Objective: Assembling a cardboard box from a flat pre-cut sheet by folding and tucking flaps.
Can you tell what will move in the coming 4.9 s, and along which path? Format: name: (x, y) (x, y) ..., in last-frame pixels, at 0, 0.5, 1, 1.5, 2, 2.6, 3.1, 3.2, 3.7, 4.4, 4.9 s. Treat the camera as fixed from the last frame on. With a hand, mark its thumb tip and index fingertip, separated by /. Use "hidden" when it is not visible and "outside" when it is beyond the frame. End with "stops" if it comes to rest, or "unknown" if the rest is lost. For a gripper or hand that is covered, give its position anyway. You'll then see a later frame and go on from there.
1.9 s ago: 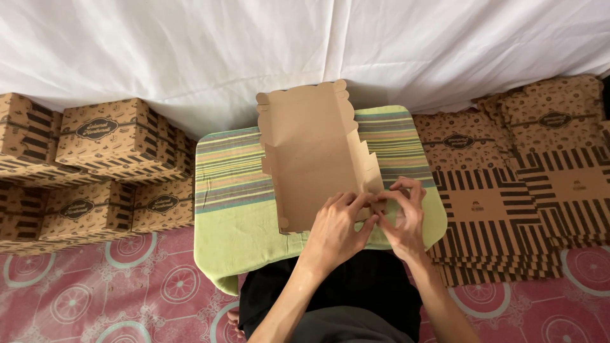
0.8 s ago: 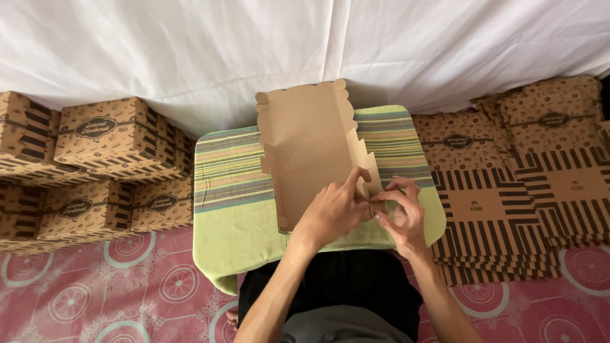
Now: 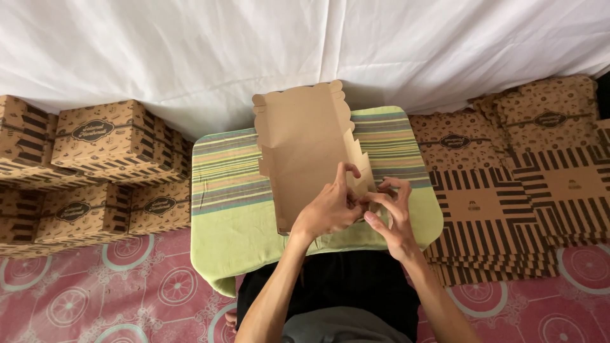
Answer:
brown cardboard box with scalloped lid: (311, 157) (310, 158) (310, 158) (310, 159) (314, 163) (314, 158) (316, 160) (319, 157) (311, 133) (303, 138) (302, 137)
left hand: (360, 212)/(358, 180) (355, 208)/(354, 181) (279, 175)/(248, 153) (266, 181)/(266, 152) (272, 183)/(269, 151) (283, 179)/(275, 154) (283, 177)/(283, 160) (287, 171)/(286, 155) (280, 141)/(275, 127) (256, 141)/(267, 146) (243, 134)/(227, 122)
right hand: (364, 214)/(364, 204) (367, 213)/(359, 203) (368, 213)/(365, 185) (344, 180)/(356, 143) (358, 178)/(361, 146) (344, 174)/(357, 141) (345, 172)/(348, 152) (347, 171)/(351, 151) (339, 141)/(342, 121) (343, 139)/(353, 119) (329, 151)/(346, 109)

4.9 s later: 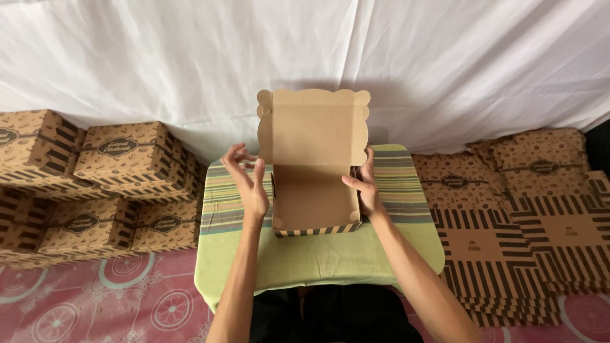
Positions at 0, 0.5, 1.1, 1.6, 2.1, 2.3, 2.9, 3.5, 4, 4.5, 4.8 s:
left hand: (261, 158)/(247, 146) (339, 180)/(348, 174) (342, 184)/(351, 172) (345, 178)/(351, 171) (344, 179)/(350, 175) (344, 177)/(349, 173) (348, 174)/(347, 173) (348, 175)/(347, 176) (348, 175)/(346, 177) (353, 179)/(349, 177) (352, 180)/(349, 177)
right hand: (338, 180)/(355, 143) (346, 172)/(355, 148) (360, 173)/(372, 149) (363, 177)/(350, 169) (363, 172)/(351, 170) (358, 172)/(350, 173) (354, 188)/(361, 182) (359, 187)/(363, 178) (360, 186)/(361, 182) (351, 180)/(357, 177) (348, 182)/(357, 170)

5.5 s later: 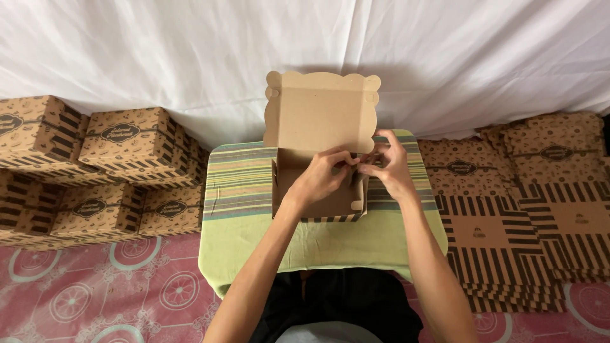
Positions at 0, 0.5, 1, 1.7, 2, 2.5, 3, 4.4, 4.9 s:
left hand: (349, 168)/(354, 165) (346, 170)/(350, 167) (349, 164)/(353, 164) (344, 168)/(344, 146) (348, 173)/(344, 153) (275, 171)/(273, 165) (271, 170)/(272, 158) (279, 173)/(273, 167) (279, 173)/(274, 167)
right hand: (355, 169)/(368, 135) (361, 167)/(369, 135) (359, 156)/(362, 141) (354, 157)/(358, 141) (350, 154)/(356, 129) (355, 165)/(354, 144) (303, 160)/(299, 152) (291, 174)/(274, 166) (291, 175)/(275, 170)

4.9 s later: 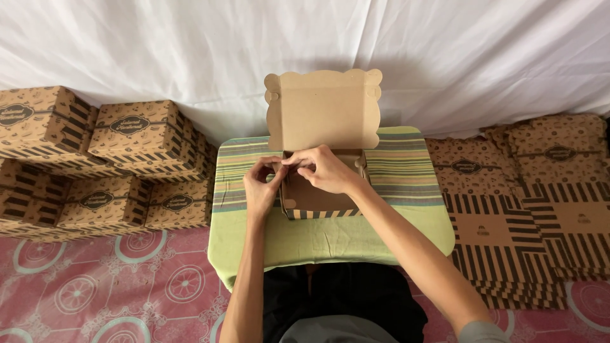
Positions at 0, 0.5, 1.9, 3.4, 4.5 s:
brown cardboard box with scalloped lid: (323, 149) (323, 149) (320, 151) (298, 189) (328, 178)
left hand: (288, 168)/(283, 161) (284, 170)/(280, 155) (288, 177)/(286, 159) (262, 179)/(273, 174) (287, 176)/(281, 152)
right hand: (300, 170)/(284, 165) (300, 169)/(285, 168) (295, 165)/(296, 171) (355, 202)/(341, 192) (358, 173)/(355, 173)

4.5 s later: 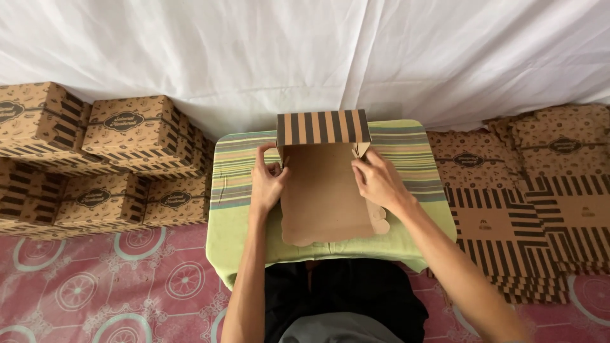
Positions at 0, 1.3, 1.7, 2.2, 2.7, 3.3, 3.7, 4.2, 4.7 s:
left hand: (284, 173)/(278, 147) (279, 157)/(271, 142) (269, 164)/(269, 155) (284, 169)/(270, 145) (290, 161)/(281, 146) (312, 221)/(299, 187) (338, 232)/(329, 198) (341, 245)/(351, 206) (362, 240)/(355, 199)
right hand: (357, 168)/(354, 168) (365, 165)/(355, 143) (358, 172)/(346, 162) (364, 172)/(349, 145) (371, 168)/(357, 149) (360, 225)/(362, 191) (333, 229)/(339, 194) (326, 233)/(344, 192) (342, 252)/(360, 206)

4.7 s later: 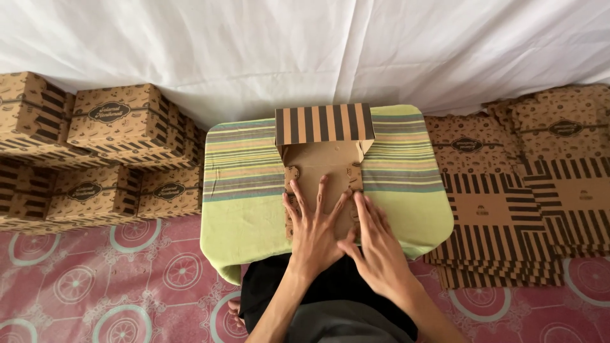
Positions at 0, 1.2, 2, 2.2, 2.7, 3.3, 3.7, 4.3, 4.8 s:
left hand: (359, 230)/(351, 189) (352, 233)/(349, 193) (351, 235)/(350, 194) (357, 228)/(350, 190) (355, 234)/(350, 194) (349, 230)/(319, 190) (338, 190)/(311, 155) (312, 237)/(308, 217) (284, 241)/(284, 235)
right hand: (338, 243)/(357, 195) (339, 267)/(360, 216) (338, 214)/(353, 181) (346, 256)/(356, 206) (343, 221)/(352, 186) (346, 201)/(348, 169) (355, 202)/(348, 171) (365, 211)/(362, 215) (373, 236)/(369, 220)

